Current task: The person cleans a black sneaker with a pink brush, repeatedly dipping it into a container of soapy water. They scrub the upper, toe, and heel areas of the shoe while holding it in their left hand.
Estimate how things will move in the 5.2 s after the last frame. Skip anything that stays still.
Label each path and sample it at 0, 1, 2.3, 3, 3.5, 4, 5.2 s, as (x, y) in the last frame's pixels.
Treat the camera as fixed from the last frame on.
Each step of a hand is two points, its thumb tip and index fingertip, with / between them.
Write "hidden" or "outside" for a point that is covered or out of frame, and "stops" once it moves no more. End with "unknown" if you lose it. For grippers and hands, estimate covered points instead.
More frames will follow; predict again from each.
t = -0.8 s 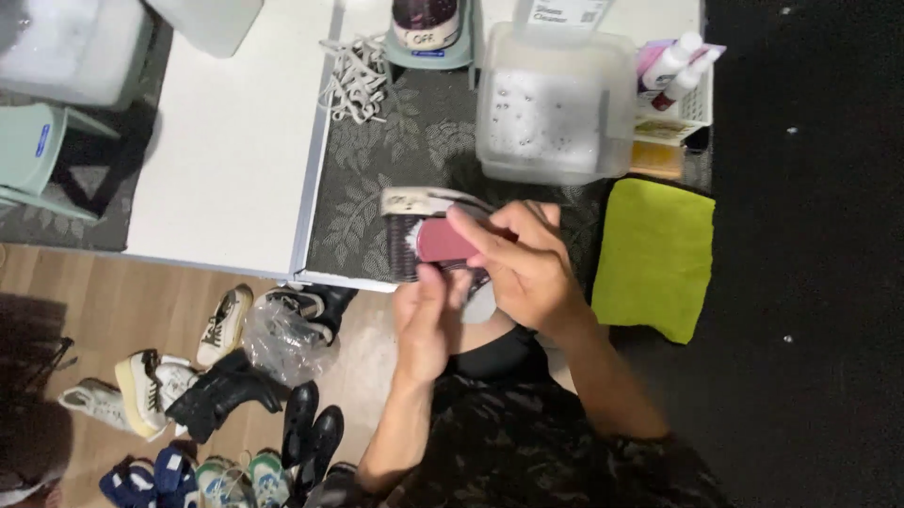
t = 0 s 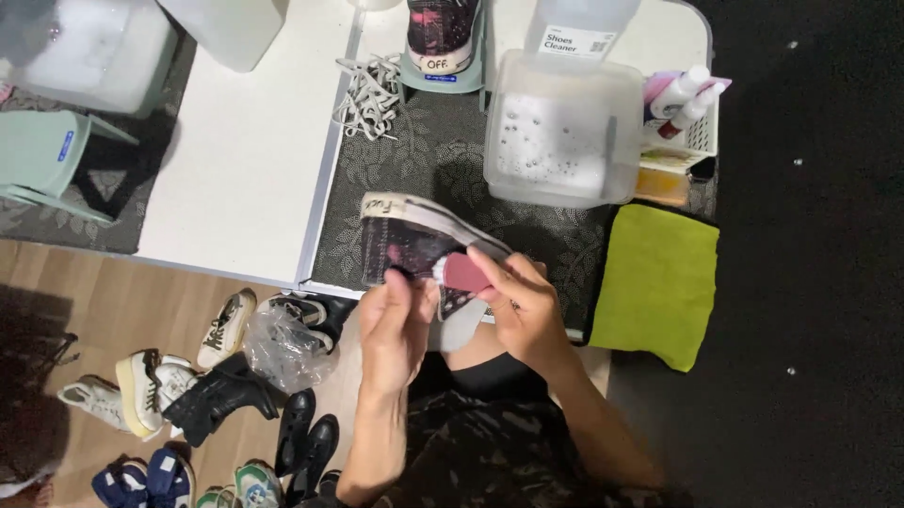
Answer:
black sneaker with white sole: (421, 254) (448, 228) (441, 234) (437, 226) (429, 231) (435, 234) (441, 239)
pink brush: (469, 274) (469, 244) (577, 145) (574, 141) (558, 130) (585, 125) (550, 135)
left hand: (390, 263)/(437, 302) (409, 221)/(450, 216) (444, 243)/(456, 259) (398, 235)/(429, 220) (390, 252)/(416, 222) (395, 251)/(418, 225) (410, 250)/(429, 223)
right hand: (483, 283)/(470, 253) (484, 269)/(473, 223) (581, 148)/(570, 154) (577, 137)/(567, 146) (557, 146)/(547, 134) (604, 141)/(602, 141) (562, 158)/(549, 144)

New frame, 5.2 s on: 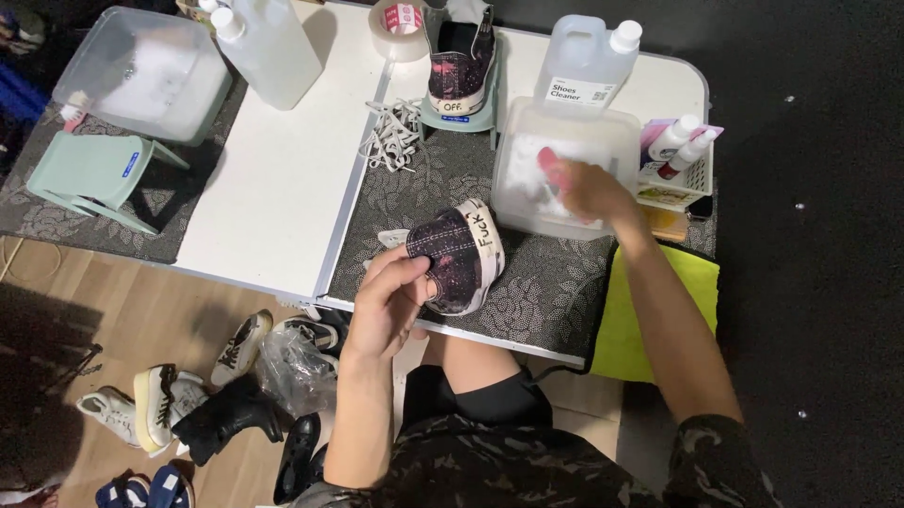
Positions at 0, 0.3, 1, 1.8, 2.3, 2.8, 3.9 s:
pink brush: (555, 172) (576, 160) (545, 171) (562, 186) (568, 162) (567, 176) (569, 156)
left hand: (421, 266)/(439, 244) (424, 265)/(446, 243) (427, 272)/(446, 248) (420, 279)/(441, 258) (426, 278)/(445, 256) stops
right hand: (565, 192)/(554, 180) (575, 183)/(578, 146) (552, 175)/(547, 177) (568, 199)/(555, 205) (570, 186)/(572, 186) (575, 190)/(561, 187) (577, 177)/(573, 165)

